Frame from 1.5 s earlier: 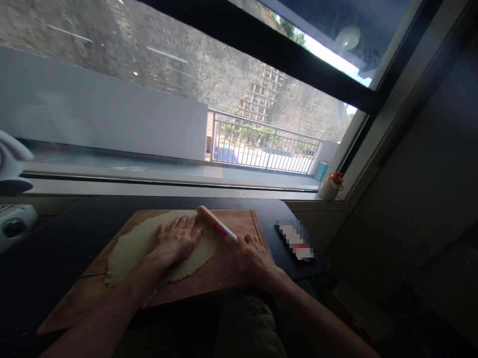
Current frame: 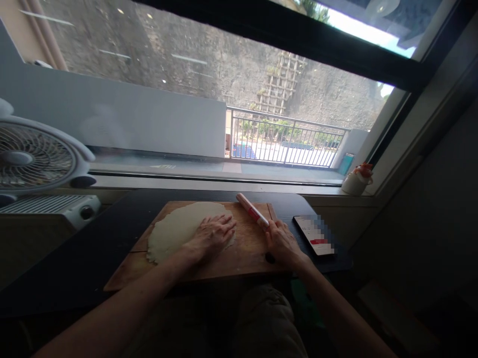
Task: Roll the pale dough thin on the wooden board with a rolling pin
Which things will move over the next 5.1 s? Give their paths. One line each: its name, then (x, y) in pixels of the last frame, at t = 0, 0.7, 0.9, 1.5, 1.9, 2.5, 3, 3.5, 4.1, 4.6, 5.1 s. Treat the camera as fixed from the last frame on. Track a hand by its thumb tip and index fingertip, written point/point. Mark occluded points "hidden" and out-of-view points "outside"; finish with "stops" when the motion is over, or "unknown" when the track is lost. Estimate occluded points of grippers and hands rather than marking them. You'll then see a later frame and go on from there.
wooden rolling pin with red and white label: (258, 217) (257, 216) (256, 216) (257, 216) (257, 216) (242, 214) (242, 219) (241, 220) (244, 217) (241, 219) (241, 219)
pale sheet of dough: (188, 233) (192, 240) (192, 240) (192, 238) (201, 224) (211, 244) stops
left hand: (235, 228)/(238, 224) (220, 207)/(222, 202) (217, 206)/(218, 204) (207, 211)/(207, 209) (203, 204)/(200, 205) (183, 210)/(179, 212) (231, 195)/(227, 192) (229, 197)/(227, 195) (232, 195)/(230, 192) (227, 200)/(225, 197) (224, 202)/(223, 202)
right hand: (268, 232)/(267, 225) (268, 233)/(265, 222) (268, 233)/(264, 223) (268, 232)/(265, 222) (268, 232)/(265, 223) (260, 228)/(255, 224) (256, 223)/(253, 221) (260, 229)/(254, 218) (265, 223)/(257, 215) (266, 227)/(256, 216) (267, 228)/(258, 218)

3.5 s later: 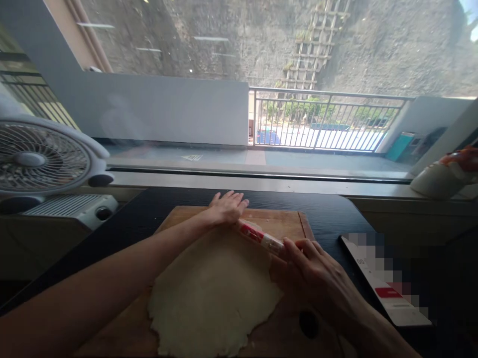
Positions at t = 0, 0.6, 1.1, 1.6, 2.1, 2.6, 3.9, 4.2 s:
wooden rolling pin with red and white label: (263, 240) (267, 234) (262, 239) (262, 241) (264, 243) (265, 239) (264, 242) (270, 222)
left hand: (246, 203)/(245, 197) (251, 199)/(249, 193) (244, 208)/(243, 201) (239, 212)/(240, 207) (241, 213)/(241, 206) (247, 207)/(246, 200) (245, 213)/(245, 207) (255, 181)/(252, 180)
right hand: (291, 266)/(281, 244) (299, 254)/(287, 238) (301, 262)/(285, 241) (304, 264)/(288, 245) (308, 264)/(295, 242) (310, 263)/(296, 242) (306, 276)/(290, 249) (295, 238)/(292, 235)

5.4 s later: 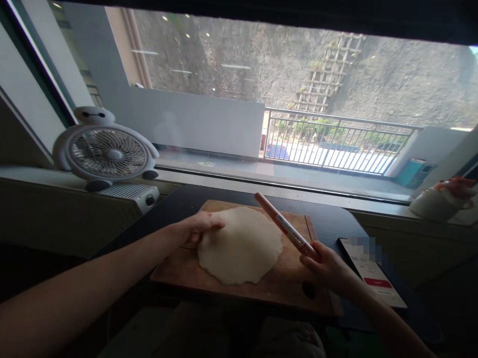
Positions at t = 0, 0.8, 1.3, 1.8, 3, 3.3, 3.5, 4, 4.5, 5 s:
wooden rolling pin with red and white label: (289, 231) (262, 230) (263, 227) (261, 233) (267, 227) (261, 237) (267, 230) (265, 234) (264, 235) (265, 230)
pale sheet of dough: (238, 241) (248, 258) stops
right hand: (303, 256)/(308, 260) (280, 243)/(280, 245) (284, 236)/(281, 234) (285, 245)/(279, 237) (286, 230)/(283, 231) (287, 249)/(280, 237) (288, 239)/(284, 236) (290, 251)/(283, 234) (292, 255)/(282, 238) (292, 246)/(286, 234)

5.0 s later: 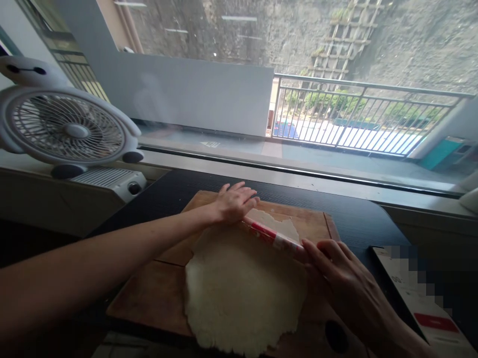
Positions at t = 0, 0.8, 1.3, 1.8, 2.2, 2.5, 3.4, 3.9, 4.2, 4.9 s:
wooden rolling pin with red and white label: (271, 237) (317, 231) (342, 247) (318, 243) (249, 250) (260, 231) (259, 250) (265, 231) (275, 237) (268, 228)
pale sheet of dough: (246, 282) (246, 282) (246, 277) (249, 261) (244, 269) stops
left hand: (258, 200)/(257, 195) (270, 213)/(266, 212) (272, 230)/(269, 219) (238, 220)/(235, 216) (228, 196)/(231, 196) (253, 192)/(253, 189) (240, 213)/(245, 197) (253, 197)/(252, 186) (248, 199)/(251, 189) (257, 182)/(253, 176)
right hand: (310, 266)/(301, 246) (347, 263)/(343, 262) (384, 293)/(368, 284) (360, 287)/(348, 277) (291, 283)/(292, 283) (289, 250)/(287, 249) (304, 284)/(289, 258) (289, 265)/(281, 251) (262, 316)/(254, 292) (304, 241)/(298, 231)

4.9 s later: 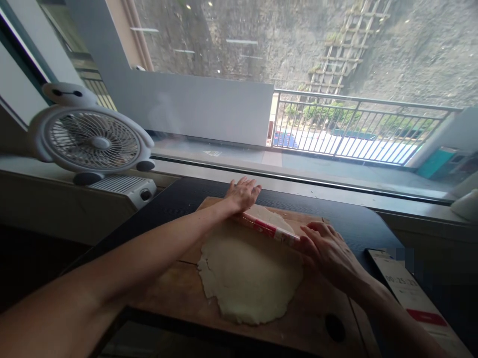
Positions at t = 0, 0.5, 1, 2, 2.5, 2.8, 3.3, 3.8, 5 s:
wooden rolling pin with red and white label: (272, 231) (273, 231) (271, 236) (271, 231) (271, 225) (269, 229) (267, 240) (281, 227) (289, 237)
left hand: (261, 189)/(257, 184) (261, 196)/(259, 191) (256, 205)/(255, 197) (255, 200)/(252, 195) (256, 192)/(253, 188) (254, 200)/(250, 194) (248, 205)/(246, 197) (235, 179)/(236, 182) (223, 229)/(218, 235)
right hand: (305, 242)/(299, 233) (303, 242)/(300, 232) (301, 254)/(298, 232) (297, 239)/(294, 228) (297, 231)/(294, 226) (295, 237)/(292, 224) (291, 264)/(289, 234) (310, 254)/(312, 256) (322, 274)/(318, 272)

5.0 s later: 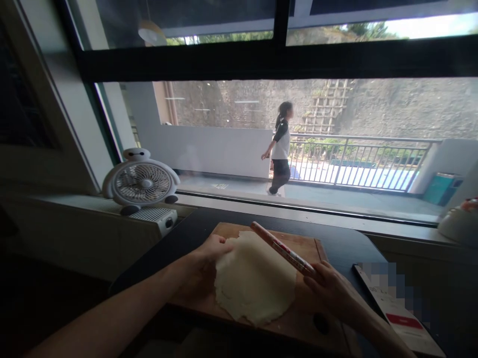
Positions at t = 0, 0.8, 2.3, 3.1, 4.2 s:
wooden rolling pin with red and white label: (284, 251) (273, 251) (265, 242) (264, 244) (261, 243)
left hand: (233, 247)/(230, 252) (265, 226)/(262, 224) (257, 218)/(255, 215) (257, 219)/(254, 216) (253, 222)/(252, 218)
right hand: (309, 277)/(308, 279) (295, 271)/(290, 265) (285, 245)/(279, 243) (279, 249)/(280, 241) (275, 250)/(276, 239)

